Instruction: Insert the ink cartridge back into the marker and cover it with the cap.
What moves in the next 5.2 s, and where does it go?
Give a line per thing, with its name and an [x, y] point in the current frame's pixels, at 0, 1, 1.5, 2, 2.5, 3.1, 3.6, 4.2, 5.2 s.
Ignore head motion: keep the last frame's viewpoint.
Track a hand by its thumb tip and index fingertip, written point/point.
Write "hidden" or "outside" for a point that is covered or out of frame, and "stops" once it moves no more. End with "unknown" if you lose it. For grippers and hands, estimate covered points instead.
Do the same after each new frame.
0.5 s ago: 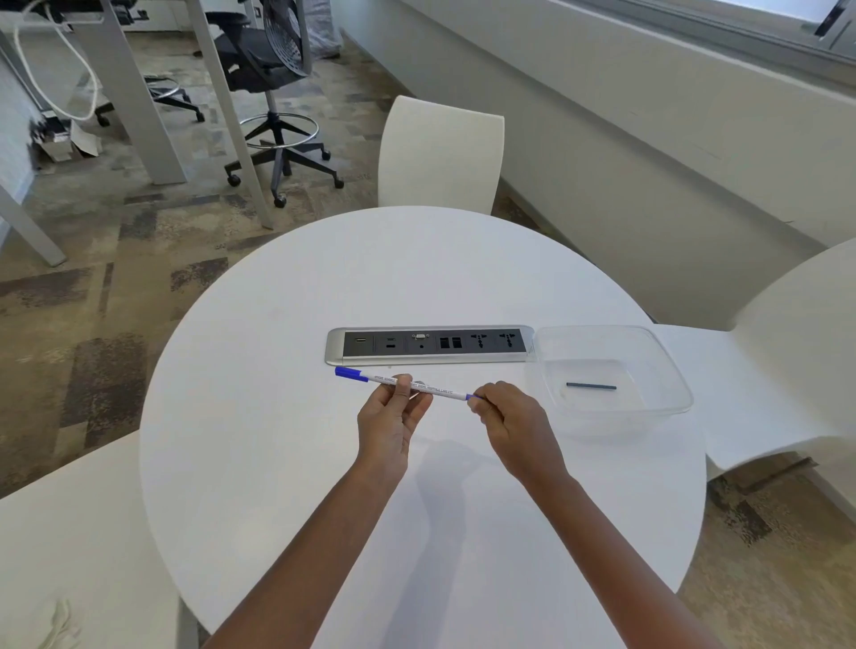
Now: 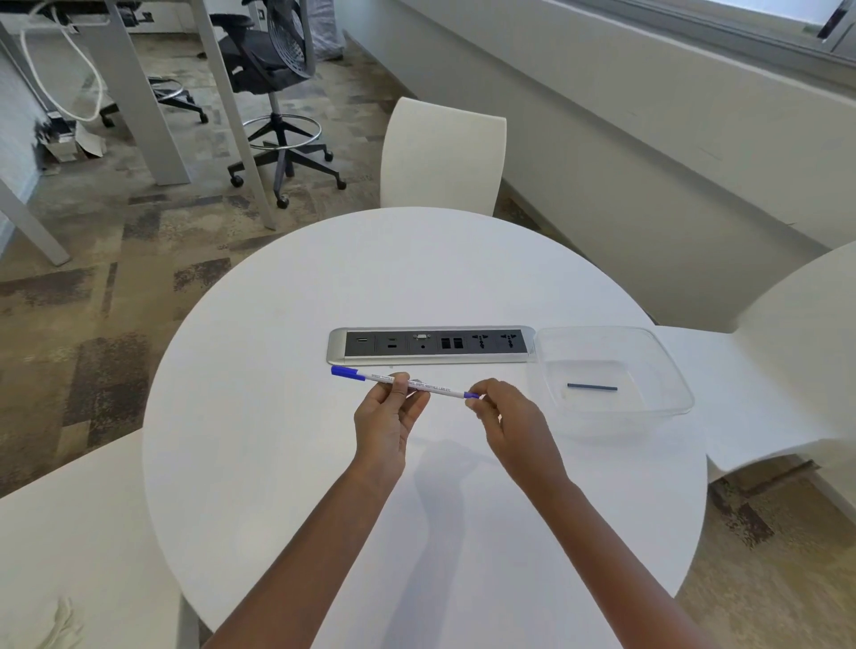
left hand: [402, 376]/[409, 374] [409, 377]/[418, 376] [409, 377]/[417, 378] [412, 380]/[422, 383] [410, 379]/[418, 381] [418, 379]/[428, 381] stops
right hand: [473, 399]/[469, 400] [479, 398]/[478, 409] [479, 399]/[467, 417] [481, 409]/[474, 429] [474, 410]/[472, 410] [474, 406]/[476, 435] [480, 416]/[485, 420] [484, 408]/[466, 419] [476, 404]/[462, 428]

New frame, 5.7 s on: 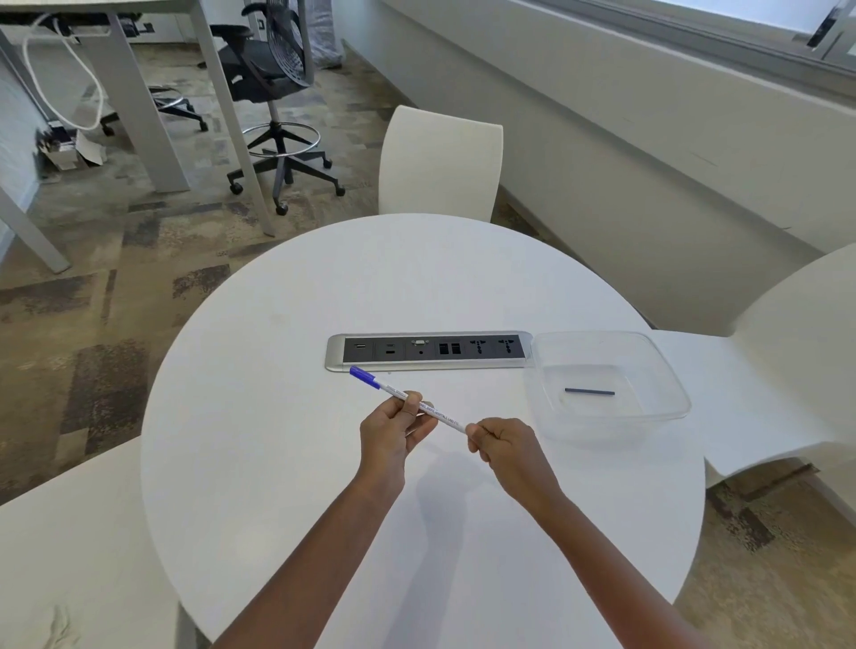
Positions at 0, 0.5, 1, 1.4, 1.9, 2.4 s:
white marker with blue cap: [413, 401] [418, 409] [424, 409] [432, 415] [450, 416] [446, 424]
left hand: [416, 394]/[425, 396] [418, 401]/[427, 404] [424, 402]/[432, 405] [438, 404]/[439, 419] [410, 425]/[397, 398] [400, 442]/[386, 409]
right hand: [469, 424]/[473, 456] [478, 418]/[452, 452] [468, 411]/[450, 436] [444, 431]/[440, 440] [456, 435]/[458, 446] [449, 444]/[453, 441]

